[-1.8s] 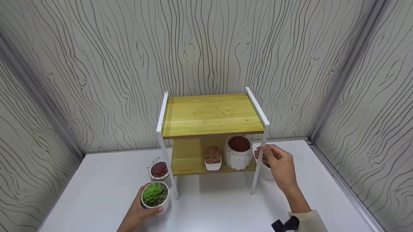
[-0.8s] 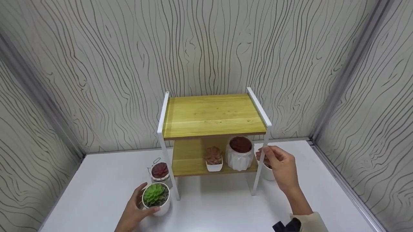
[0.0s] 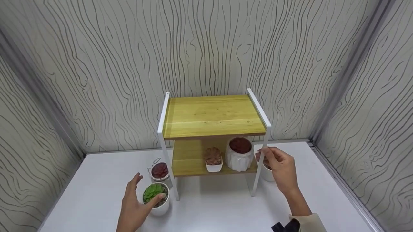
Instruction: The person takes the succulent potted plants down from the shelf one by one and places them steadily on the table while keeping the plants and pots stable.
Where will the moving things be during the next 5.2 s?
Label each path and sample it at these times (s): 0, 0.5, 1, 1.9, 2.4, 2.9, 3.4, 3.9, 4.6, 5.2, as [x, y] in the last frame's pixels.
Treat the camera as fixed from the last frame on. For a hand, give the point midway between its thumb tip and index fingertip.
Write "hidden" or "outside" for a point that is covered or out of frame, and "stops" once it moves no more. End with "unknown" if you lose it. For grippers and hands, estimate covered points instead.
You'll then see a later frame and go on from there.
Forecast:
left hand: [156, 188] [167, 184] [179, 182] [197, 176] [207, 175] [215, 173] [219, 171] [220, 169] [221, 167] [219, 166]

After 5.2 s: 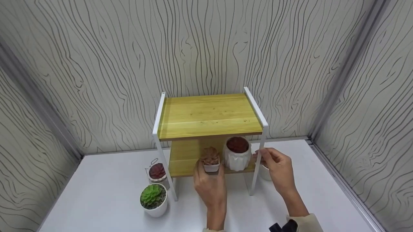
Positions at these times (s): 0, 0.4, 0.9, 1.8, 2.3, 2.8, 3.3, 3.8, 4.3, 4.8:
pink succulent in small square white pot: [210, 160] [210, 160] [209, 160] [203, 159] [197, 160] [192, 162] [185, 165] [177, 167] [166, 170] [159, 172]
left hand: [216, 166] [216, 166] [215, 166] [209, 165] [203, 166] [198, 170] [190, 173] [182, 174] [173, 176] [165, 178]

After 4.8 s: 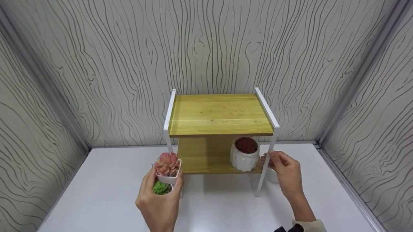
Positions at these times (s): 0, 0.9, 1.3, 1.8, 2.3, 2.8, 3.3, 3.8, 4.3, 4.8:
pink succulent in small square white pot: [168, 168] [142, 168] [138, 167] [139, 166] [137, 167] [139, 169] [140, 172] [140, 177] [142, 180] [143, 181]
left hand: [174, 174] [147, 173] [144, 172] [144, 170] [142, 171] [145, 174] [145, 178] [147, 183] [148, 185] [150, 187]

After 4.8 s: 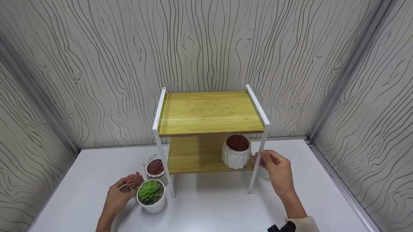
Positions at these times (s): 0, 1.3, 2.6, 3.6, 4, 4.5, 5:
left hand: [142, 187] [143, 189] [130, 189] [150, 167] [161, 163] [165, 159] [167, 158]
right hand: [263, 158] [263, 159] [263, 159] [265, 157] [267, 155] [272, 155] [263, 158]

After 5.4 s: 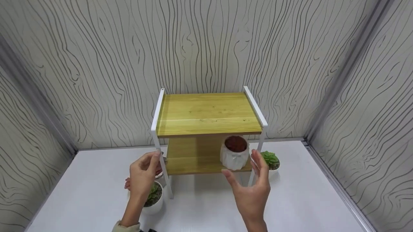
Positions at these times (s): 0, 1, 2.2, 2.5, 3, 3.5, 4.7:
right hand: [245, 165] [233, 162] [241, 151] [240, 150] stops

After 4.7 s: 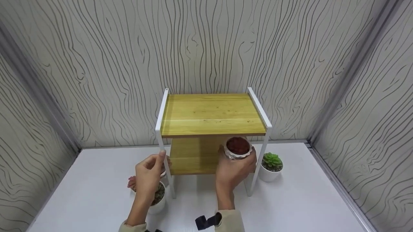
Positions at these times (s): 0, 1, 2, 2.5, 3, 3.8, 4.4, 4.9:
dark red succulent in large ribbed white pot: [237, 151] [234, 161] [249, 170] [259, 174] [269, 177] [283, 180] [292, 183] [288, 186]
right hand: [241, 151] [237, 162] [252, 172] [261, 177] [272, 180] [285, 184] [294, 185] [291, 188]

